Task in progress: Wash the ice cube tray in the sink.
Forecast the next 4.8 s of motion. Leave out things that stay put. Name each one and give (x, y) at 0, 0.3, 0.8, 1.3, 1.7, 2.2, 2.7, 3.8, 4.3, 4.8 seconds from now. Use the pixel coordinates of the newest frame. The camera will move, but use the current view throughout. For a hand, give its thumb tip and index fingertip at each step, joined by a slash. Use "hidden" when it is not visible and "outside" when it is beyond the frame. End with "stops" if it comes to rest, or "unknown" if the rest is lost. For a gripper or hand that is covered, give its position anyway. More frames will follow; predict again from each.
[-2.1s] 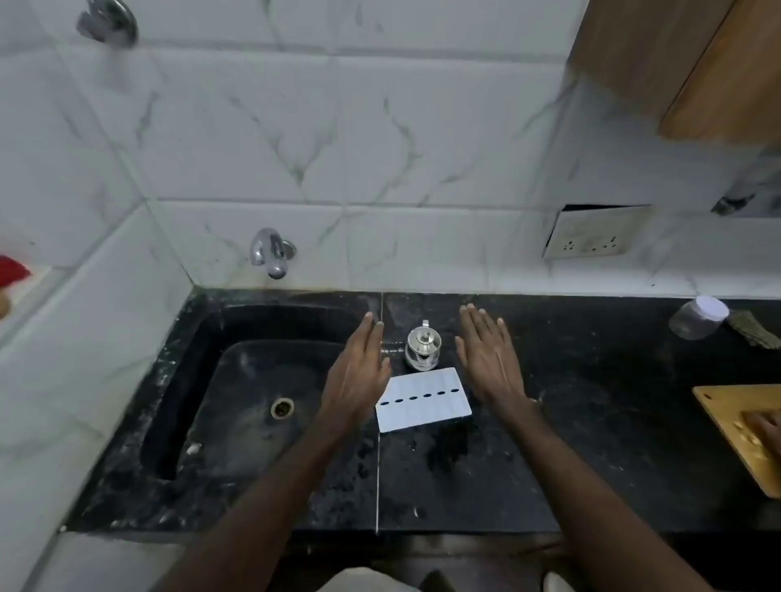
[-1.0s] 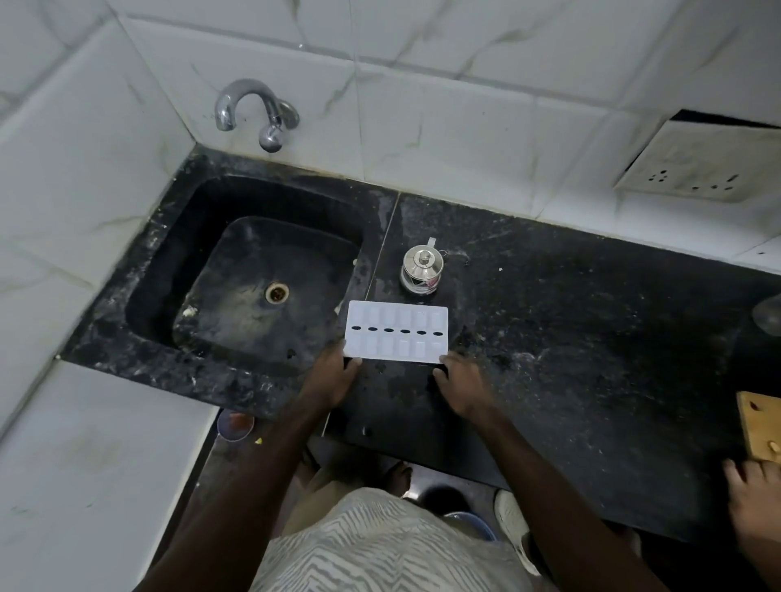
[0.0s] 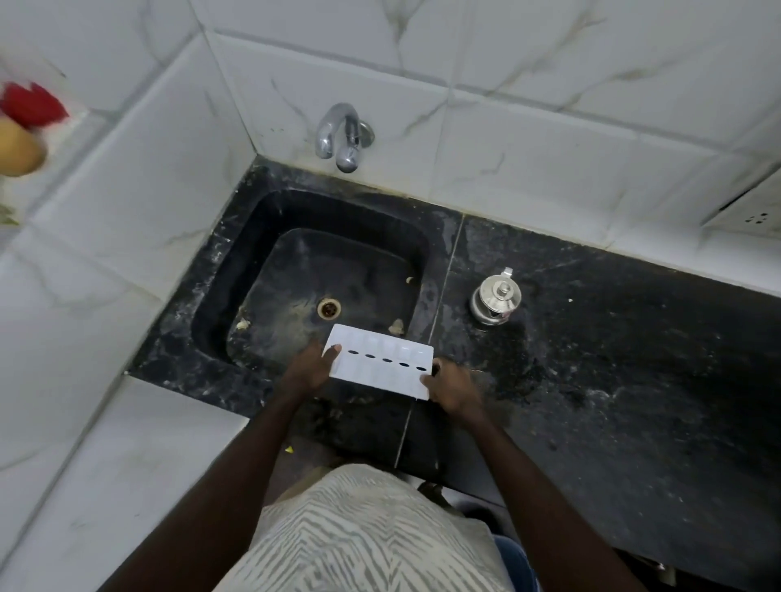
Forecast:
white ice cube tray: (379, 361) (337, 336) (319, 281) (329, 266) (347, 264) (357, 254) (362, 255) (354, 253) (344, 254) (354, 249)
chrome tap knob: (348, 160) (348, 160) (348, 160) (346, 158) (341, 158) (340, 156) (333, 154) stops
left hand: (337, 344)/(326, 356) (293, 310)/(298, 330) (273, 269)/(282, 280) (279, 252)/(291, 257) (297, 245)/(310, 255) (312, 238)/(324, 246) (312, 243)/(323, 250) (306, 242)/(313, 244) (298, 244)/(306, 249) (304, 241)/(315, 247)
right hand: (426, 381)/(423, 375) (380, 350)/(383, 346) (356, 191)/(354, 210) (352, 164)/(353, 166) (347, 157)/(344, 164) (345, 163)/(342, 169) (339, 213)/(341, 225) (307, 242)/(309, 243) (325, 234)/(328, 233) (323, 242)/(333, 234)

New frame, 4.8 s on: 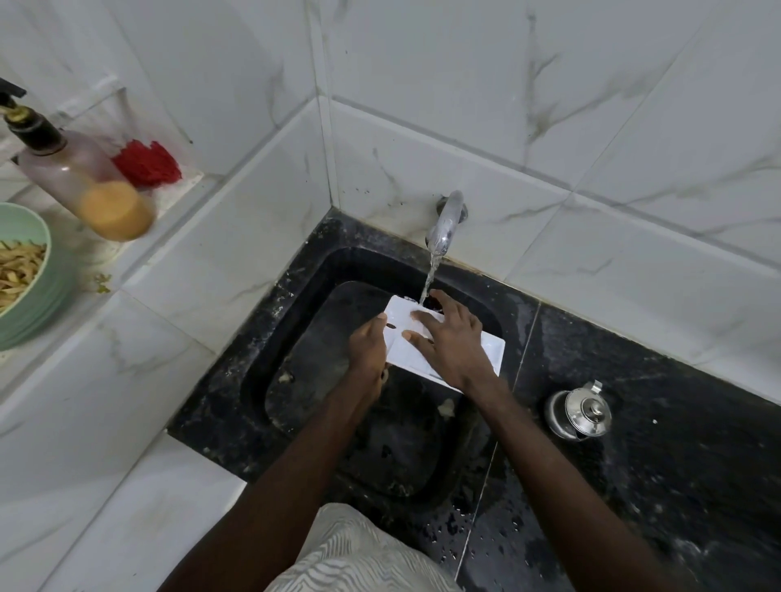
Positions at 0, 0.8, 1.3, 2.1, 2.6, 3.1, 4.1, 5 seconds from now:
white ice cube tray: (441, 343) (423, 342) (408, 339) (397, 334) (402, 334) (392, 336) (402, 332) (441, 359)
left hand: (383, 320)/(391, 328) (368, 317)/(378, 327) (355, 320)/(366, 327) (341, 310)/(353, 324) (351, 310)/(358, 319) (339, 313)/(348, 322) (345, 308)/(359, 319) (355, 307)/(389, 329)
right hand: (409, 331)/(414, 318) (410, 343)/(413, 334) (423, 334)/(431, 322) (424, 337)/(433, 321) (413, 339)/(428, 324) (414, 342)/(419, 336) (419, 333)/(450, 308) (371, 322)/(380, 302)

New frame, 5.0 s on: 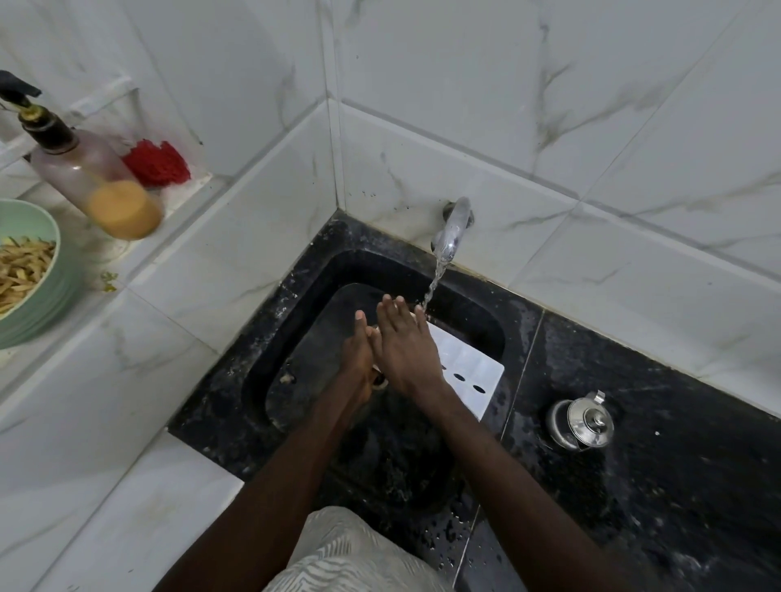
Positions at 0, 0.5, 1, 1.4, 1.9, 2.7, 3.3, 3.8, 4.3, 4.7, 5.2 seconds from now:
white ice cube tray: (444, 365) (425, 347) (410, 347) (376, 333) (382, 363) (390, 372) (407, 374) (403, 371) (397, 359) (391, 354) (382, 347)
left hand: (359, 311)/(392, 334) (372, 321)/(381, 326) (354, 319)/(366, 329) (326, 312)/(335, 319) (350, 342)/(359, 346) (380, 357)/(381, 350) (401, 367)/(392, 336) (397, 354)/(387, 330) (386, 347)/(382, 328) (382, 340)/(375, 325) (368, 337)/(362, 325)
right hand: (374, 326)/(383, 306) (377, 347)/(380, 320) (388, 363)/(399, 333) (422, 371)/(432, 343) (429, 381)/(425, 374) (407, 346)/(411, 333) (394, 341)/(403, 324) (398, 338)/(404, 321) (411, 332)/(420, 307) (406, 344)/(417, 311) (409, 364)/(413, 329)

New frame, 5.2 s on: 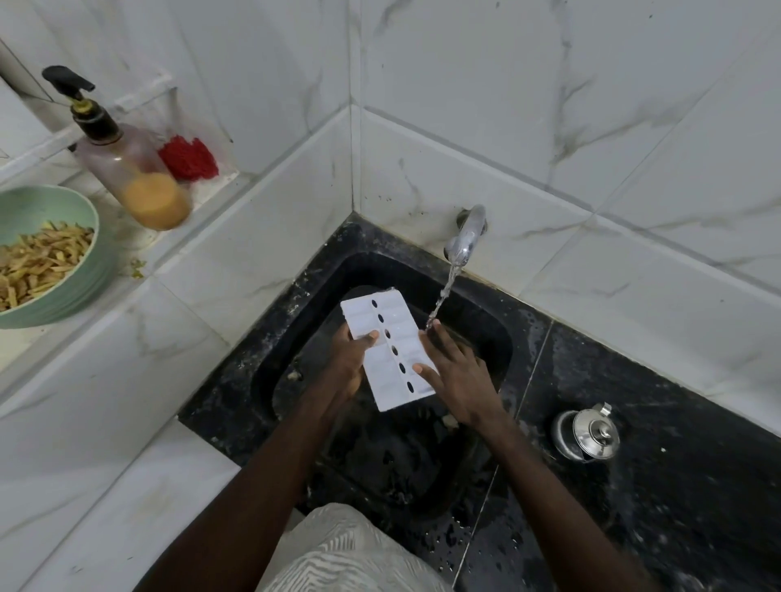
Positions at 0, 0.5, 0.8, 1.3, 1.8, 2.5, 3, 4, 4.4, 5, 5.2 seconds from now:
white ice cube tray: (392, 348) (393, 343) (386, 338) (389, 328) (390, 320) (389, 324) (402, 336) (417, 346) (426, 358) (427, 362) (438, 366)
left hand: (379, 338)/(373, 325) (378, 334)/(371, 322) (369, 331)/(361, 319) (377, 322)/(360, 311) (378, 318)/(362, 307) (374, 320)/(362, 310) (386, 327)/(380, 316) (405, 334)/(399, 317) (410, 341)/(412, 327) (411, 342)/(411, 328) (418, 344)/(422, 329)
right hand: (418, 365)/(423, 332) (424, 373)/(429, 340) (427, 371)/(431, 343) (433, 362)/(438, 352) (424, 341)/(437, 329) (412, 336)/(423, 322) (411, 347)/(417, 334) (419, 341)/(425, 328) (414, 340)/(421, 324) (426, 329)/(432, 325) (418, 322)/(427, 307)

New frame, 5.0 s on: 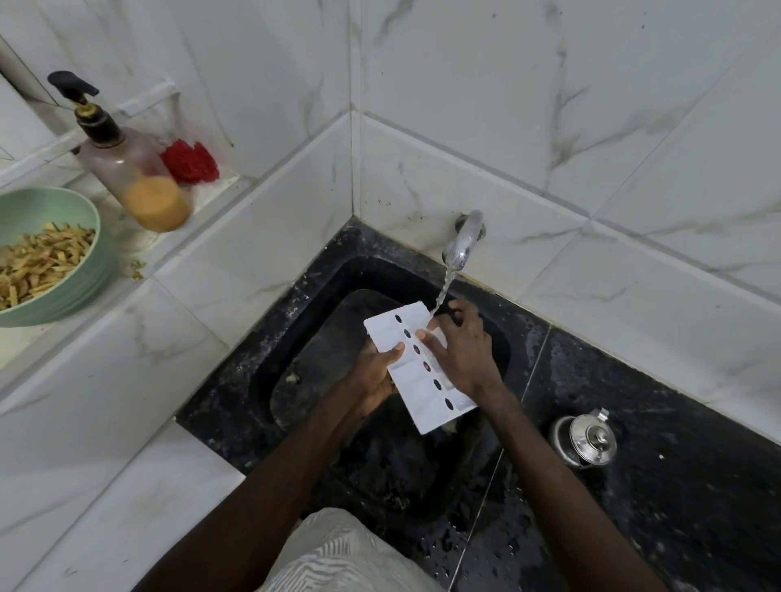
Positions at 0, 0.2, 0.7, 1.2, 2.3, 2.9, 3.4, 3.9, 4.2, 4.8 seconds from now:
white ice cube tray: (423, 365) (435, 370) (431, 371) (429, 366) (400, 392) (382, 401) (391, 414) (398, 404) (404, 396) (411, 362)
left hand: (408, 345)/(408, 332) (415, 348)/(419, 332) (411, 347)/(411, 335) (411, 344)/(409, 327) (370, 367)/(387, 385) (361, 353)/(394, 384) (376, 393)/(399, 412) (377, 380)/(381, 381) (402, 377)/(395, 375) (405, 341)/(394, 336)
right hand: (423, 333)/(429, 328) (415, 325)/(425, 311) (412, 332)/(416, 323) (416, 327)/(424, 299) (433, 389)/(437, 365) (380, 430)/(374, 399) (380, 465)/(370, 429) (440, 432)/(439, 413) (443, 420)/(445, 401) (431, 349)/(433, 336)

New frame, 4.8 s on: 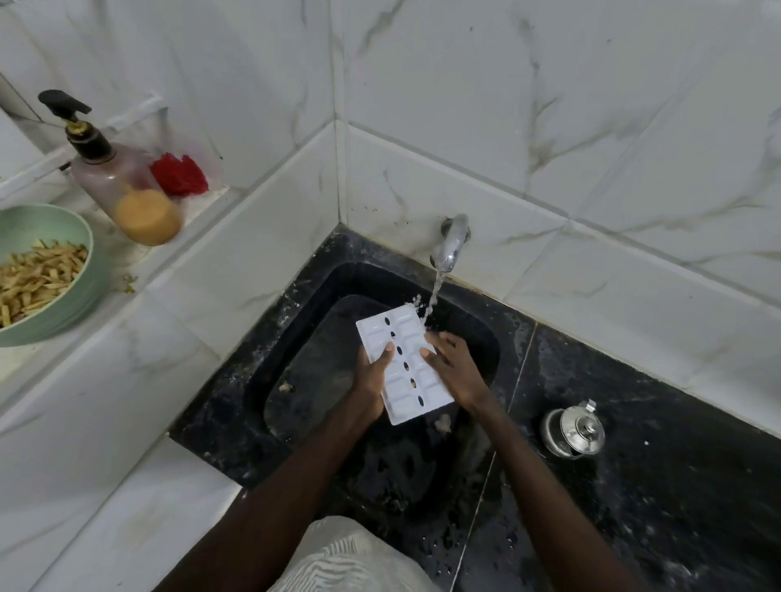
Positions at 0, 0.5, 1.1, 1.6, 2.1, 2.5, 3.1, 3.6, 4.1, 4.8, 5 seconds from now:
white ice cube tray: (405, 364) (388, 351) (390, 353) (410, 361) (397, 359) (401, 356) (399, 351) (416, 367) (422, 368) (410, 361) (425, 361)
left hand: (399, 344)/(387, 339) (381, 335)/(372, 336) (382, 336)/(374, 333) (401, 341)/(394, 336) (389, 341)/(383, 337) (390, 338)/(386, 332) (393, 333)/(383, 331) (411, 355)/(404, 340) (412, 349)/(402, 335) (397, 342)/(394, 333) (408, 343)/(406, 332)
right hand: (424, 350)/(425, 337) (411, 347)/(409, 334) (405, 338)/(405, 330) (414, 328)/(418, 328) (413, 352)/(417, 339) (408, 337)/(416, 318) (416, 353)/(423, 333) (425, 332)/(433, 313) (417, 329)/(422, 308) (413, 357)/(408, 334) (418, 334)/(415, 311)

